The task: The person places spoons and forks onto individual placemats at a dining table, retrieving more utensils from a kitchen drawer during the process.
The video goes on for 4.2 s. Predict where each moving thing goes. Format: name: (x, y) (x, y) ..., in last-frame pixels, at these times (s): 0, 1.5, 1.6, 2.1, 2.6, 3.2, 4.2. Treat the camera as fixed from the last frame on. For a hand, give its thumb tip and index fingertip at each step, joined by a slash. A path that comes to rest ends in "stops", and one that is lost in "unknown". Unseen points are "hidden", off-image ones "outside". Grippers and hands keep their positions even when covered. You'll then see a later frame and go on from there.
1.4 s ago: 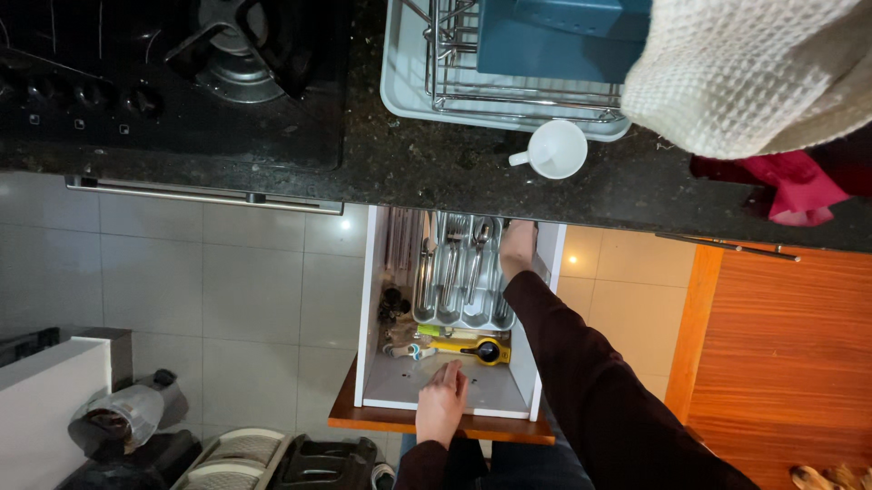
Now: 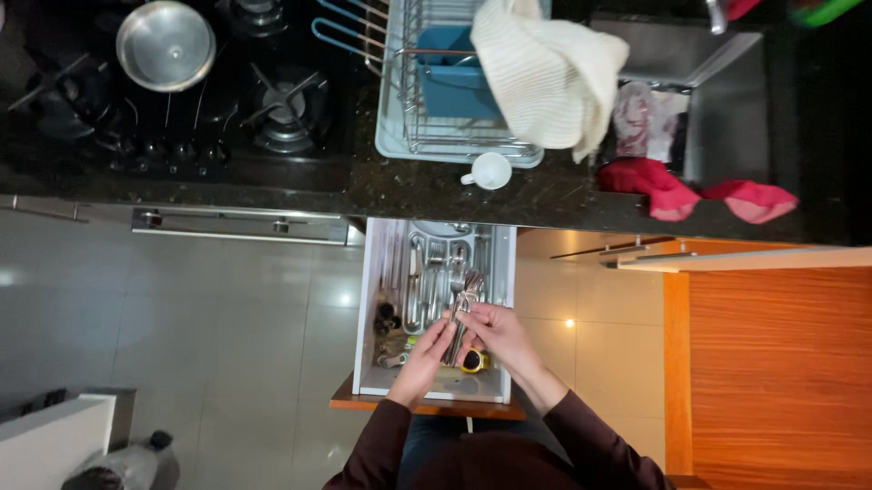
bunch of silver forks: (459, 313) (501, 316) (501, 318) (480, 340) (432, 336) (431, 329) (438, 330)
left hand: (452, 320)/(466, 327) (494, 340)/(507, 347) (493, 339)/(506, 349) (483, 355)/(485, 377) (438, 348)/(436, 363) (428, 352)/(423, 363) (432, 352)/(427, 363)
right hand: (458, 313)/(467, 328) (501, 324)/(509, 309) (500, 324)/(509, 309) (480, 335)/(482, 325) (459, 307)/(457, 313) (487, 263)/(490, 262) (478, 252)/(475, 264)

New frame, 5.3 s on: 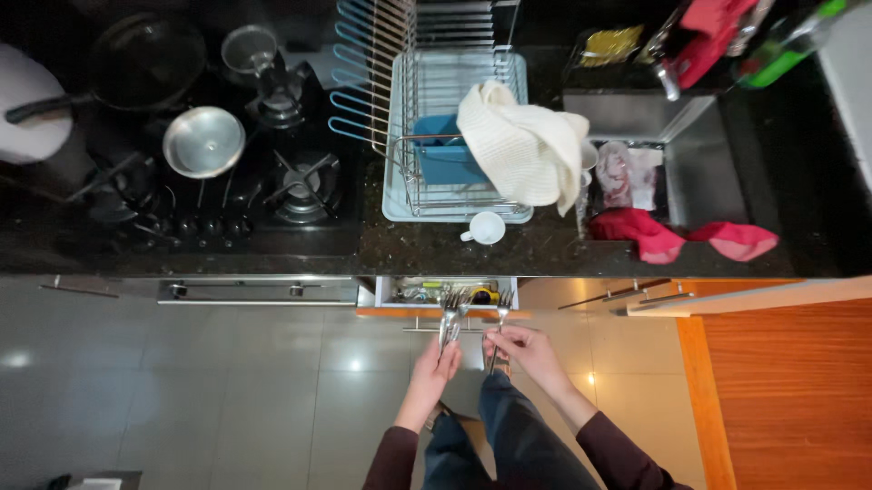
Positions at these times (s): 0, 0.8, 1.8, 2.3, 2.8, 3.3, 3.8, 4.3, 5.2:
bunch of silver forks: (450, 318) (639, 383) outside outside outside outside outside outside hidden
left hand: (453, 344)/(457, 350) (641, 418)/(645, 419) outside outside outside outside outside outside unknown
right hand: (491, 337)/(483, 340) (630, 403)/(632, 409) outside outside outside outside outside outside unknown

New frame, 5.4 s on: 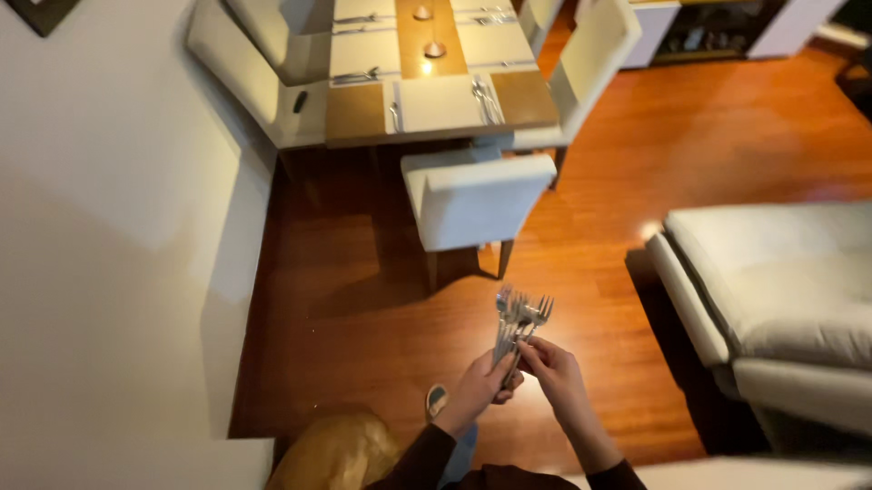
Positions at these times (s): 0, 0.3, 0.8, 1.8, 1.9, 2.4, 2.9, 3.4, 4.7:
bunch of silver forks: (511, 328) (440, 226) (363, 140) (303, 62) (304, 53) (318, 33) (323, 30) stops
small silver fork: (531, 331) (487, 224) (440, 130) (370, 75) (372, 71) (384, 81) (387, 108) (387, 98) (388, 106)
left hand: (515, 352)/(519, 362) (447, 247)/(453, 256) (374, 154)/(379, 164) (305, 70)/(308, 77) (306, 61)/(307, 68) (318, 40)/(319, 46) (318, 36)/(319, 42) stops
right hand: (518, 345)/(510, 348) (469, 222)/(464, 231) (430, 122)/(426, 129) (357, 59)/(360, 64) (359, 55)/(363, 61) (373, 66)/(378, 71) (382, 96)/(386, 98) (379, 87)/(383, 89) (382, 97)/(386, 98)

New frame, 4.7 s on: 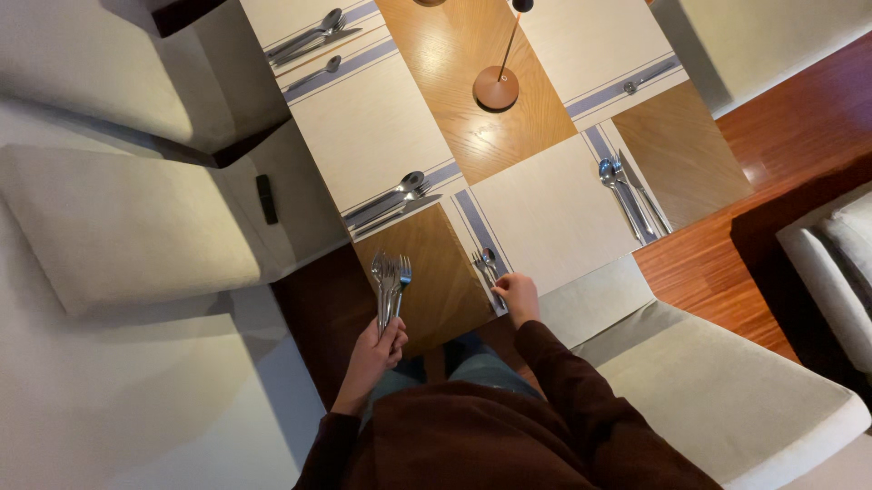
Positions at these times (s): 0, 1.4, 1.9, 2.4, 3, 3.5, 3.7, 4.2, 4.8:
bunch of silver forks: (390, 291) (252, 286) (204, 235) (186, 138) (214, 105) (213, 96) (212, 95) (214, 90) (207, 78)
small silver fork: hidden hidden (243, 237) (225, 141) (301, 62) (310, 66) (309, 65) (307, 63) (300, 66)
left hand: (396, 317)/(404, 329) (256, 314)/(271, 317) (201, 265)/(221, 271) (188, 164)/(204, 181) (214, 125)/(225, 136) (210, 111)/(223, 123) (209, 109)/(224, 121) (211, 103)/(225, 115) (204, 98)/(215, 112)
right hand: (489, 289)/(494, 286) (249, 311)/(251, 309) (180, 268)/(200, 257) (175, 153)/(204, 153) (274, 56)/(284, 60) (288, 57)/(286, 58) (286, 52)/(283, 56) (285, 48)/(285, 51) (270, 95)/(281, 71)

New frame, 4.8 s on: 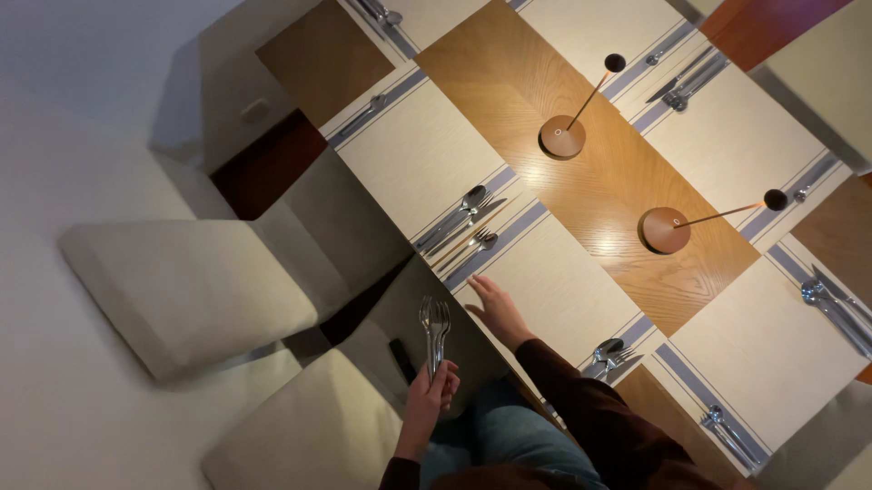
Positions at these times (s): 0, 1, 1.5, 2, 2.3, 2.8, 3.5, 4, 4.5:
bunch of silver forks: (435, 335) (423, 344) (505, 363) outside outside outside outside outside outside
left hand: (445, 363)/(455, 372) (434, 373)/(445, 380) (499, 398)/(506, 402) outside outside outside outside outside outside
right hand: (464, 308)/(465, 277) (443, 301)/(450, 275) (501, 401)/(493, 402) outside outside outside outside outside outside

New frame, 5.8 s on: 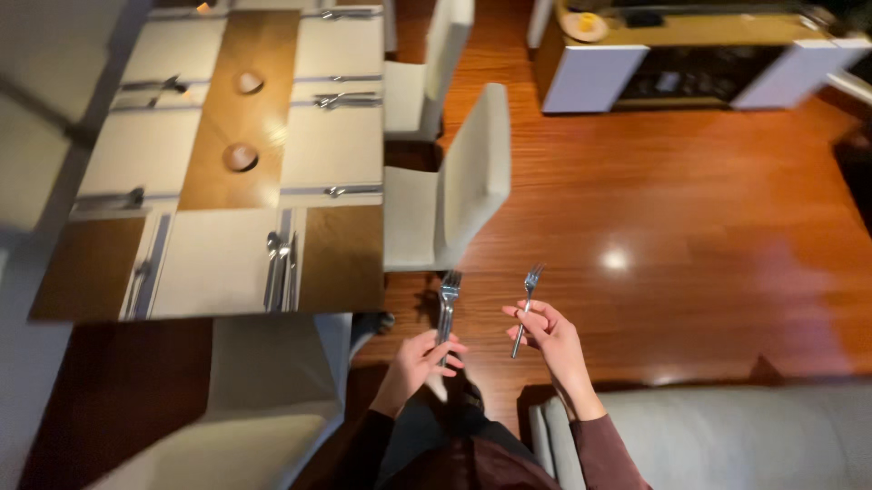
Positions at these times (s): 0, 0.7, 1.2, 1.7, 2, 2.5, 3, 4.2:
bunch of silver forks: (447, 312) (334, 242) (288, 225) (293, 214) (292, 214) (292, 211) (288, 205) (451, 157)
small silver fork: (525, 309) (428, 211) (377, 203) (349, 205) (351, 206) (350, 203) (344, 194) (350, 195)
left hand: (450, 343)/(456, 340) (345, 253)/(353, 258) (303, 234)/(312, 238) (306, 222)/(313, 225) (306, 221)/(313, 224) (306, 218)/(312, 221) (301, 211)/(309, 216) (455, 183)/(466, 182)
right hand: (518, 313)/(515, 301) (416, 213)/(420, 206) (365, 196)/(363, 195) (345, 187)/(339, 190) (349, 192)/(338, 189) (346, 188)/(339, 186) (338, 181)/(333, 177) (451, 180)/(450, 175)

